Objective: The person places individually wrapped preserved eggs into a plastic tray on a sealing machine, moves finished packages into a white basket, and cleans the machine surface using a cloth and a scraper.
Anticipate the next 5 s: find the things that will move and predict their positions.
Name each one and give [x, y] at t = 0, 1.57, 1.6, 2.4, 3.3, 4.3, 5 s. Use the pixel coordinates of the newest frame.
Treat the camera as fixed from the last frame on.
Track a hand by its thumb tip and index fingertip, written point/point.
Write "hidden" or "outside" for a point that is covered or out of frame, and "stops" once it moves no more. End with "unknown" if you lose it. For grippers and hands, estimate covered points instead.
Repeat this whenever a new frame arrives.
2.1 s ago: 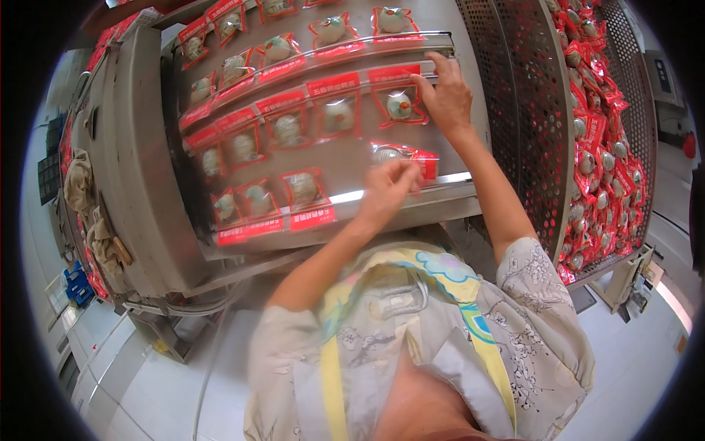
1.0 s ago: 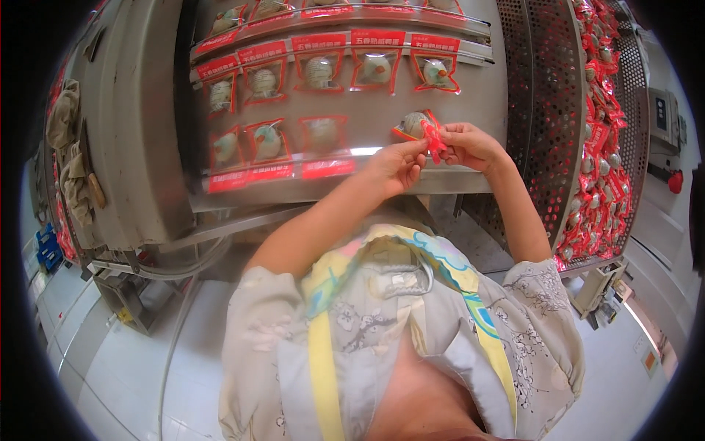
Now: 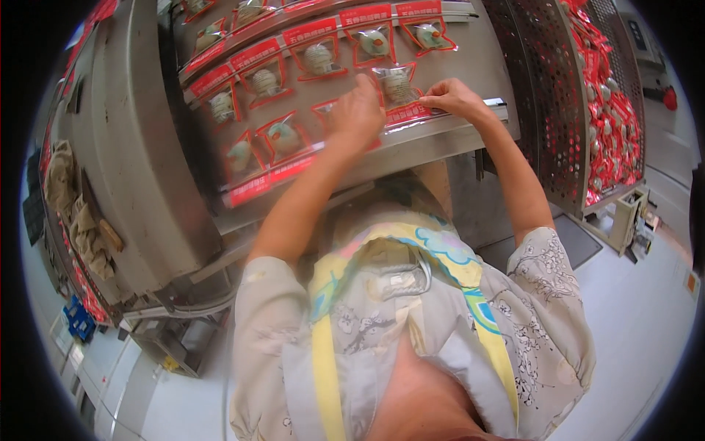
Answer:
egg in red and clear wrapper: hidden [384, 374] [383, 371] [459, 393] [466, 97] [433, 79] [439, 98]
left hand: [374, 108]/[364, 90] [394, 87]/[415, 66] [394, 86]/[415, 64] [399, 139]/[416, 111] [451, 88]/[458, 88] [417, 104]/[404, 75] [420, 112]/[404, 91]
right hand: [417, 105]/[427, 106] [391, 379]/[390, 382] [388, 376]/[388, 378] [453, 388]/[454, 387] [493, 97]/[474, 107] [447, 93]/[451, 92] [453, 104]/[456, 101]

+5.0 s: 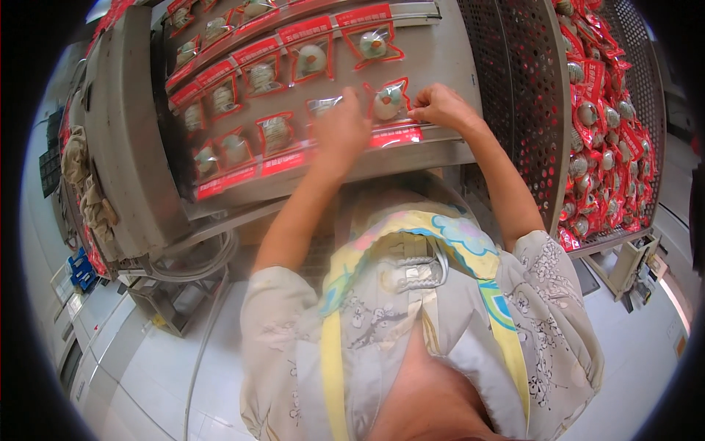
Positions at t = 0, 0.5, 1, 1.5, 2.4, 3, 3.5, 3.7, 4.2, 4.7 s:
steel sealing machine lid with bar handle: [116, 143] [116, 143] [116, 143] [116, 143] [107, 158] [113, 130] [238, 58] [260, 53] [245, 62] [150, 110]
left hand: [368, 123]/[354, 101] [387, 155]/[393, 143] [357, 194]/[361, 189] [280, 251]/[271, 240] [218, 298]/[212, 292] [146, 293]/[130, 304] [269, 221]/[261, 225] [300, 215]/[284, 215] [254, 284]/[229, 268] [139, 229]/[127, 230]
right hand: [411, 115]/[419, 112] [408, 108]/[416, 100] [378, 161]/[386, 151] [187, 297]/[179, 291] [145, 272]/[139, 266] [192, 302]/[179, 287] [353, 221]/[354, 200] [367, 208]/[370, 190] [417, 197]/[409, 185] [170, 229]/[160, 201]

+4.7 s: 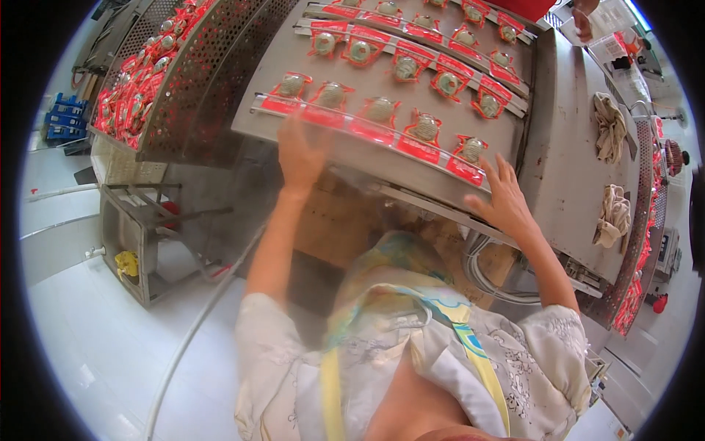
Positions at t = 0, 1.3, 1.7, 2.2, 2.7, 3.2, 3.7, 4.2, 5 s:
bunch of sealed red egg packets: [377, 117] [311, 42] [187, 27] [190, 26] hidden hidden hidden hidden hidden
bunch of sealed red egg packets: [408, 64] [408, 64] [408, 64] [408, 64] [408, 64] [406, 72] [397, 64] [346, 50] [112, 92]
left hand: [333, 134]/[302, 111] [286, 30]/[297, 24] [186, 49]/[176, 41] [207, 49]/[199, 33] [197, 33]/[193, 17] [371, 82]/[355, 46] [361, 66]/[353, 54] [335, 50]/[348, 50] [125, 103]/[118, 101]
right hand: [466, 201]/[479, 164] [335, 26]/[330, 34] [174, 18]/[193, 4] [193, 17]/[200, 5] [295, 46]/[306, 19] [419, 95]/[459, 90] [443, 101]/[458, 93] [371, 66]/[391, 54] [125, 75]/[137, 56]

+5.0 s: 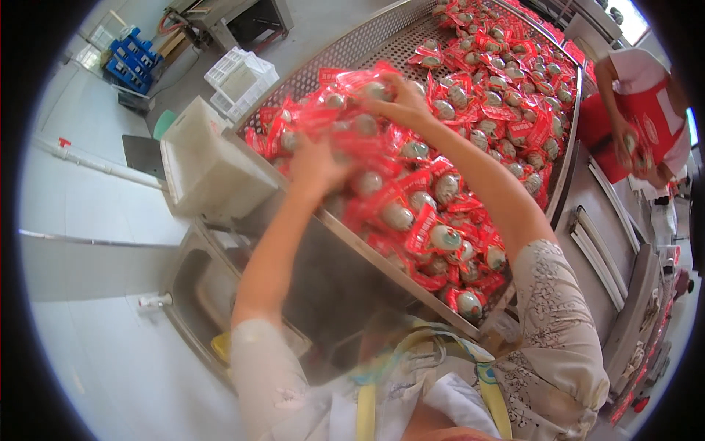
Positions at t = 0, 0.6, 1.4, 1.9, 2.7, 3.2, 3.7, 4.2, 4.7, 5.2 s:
bunch of sealed red egg packets: [336, 116] [371, 130] hidden hidden hidden hidden hidden hidden hidden hidden
left hand: [363, 160]/[331, 135] [344, 165]/[327, 132] [530, 376]/[538, 377] [494, 434]/[497, 436] outside outside outside outside outside outside
right hand: [368, 106]/[382, 83] [385, 162]/[388, 143] [467, 418]/[466, 416] outside outside outside outside outside outside outside

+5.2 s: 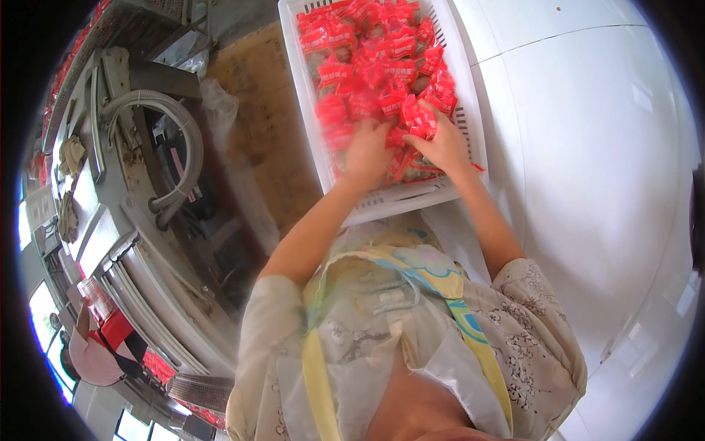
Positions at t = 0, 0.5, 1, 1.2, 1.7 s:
bunch of unsealed red egg packets: [410, 138] [410, 158] [211, 242] [135, 321] [144, 342]
left hand: [394, 149]/[389, 121] [395, 158]/[403, 148] [249, 213]/[240, 212] [152, 287]/[142, 292] [149, 332]/[147, 331]
right hand: [412, 134]/[424, 114] [425, 165]/[423, 154] [287, 206]/[253, 202] [158, 282]/[139, 289] [142, 327]/[140, 327]

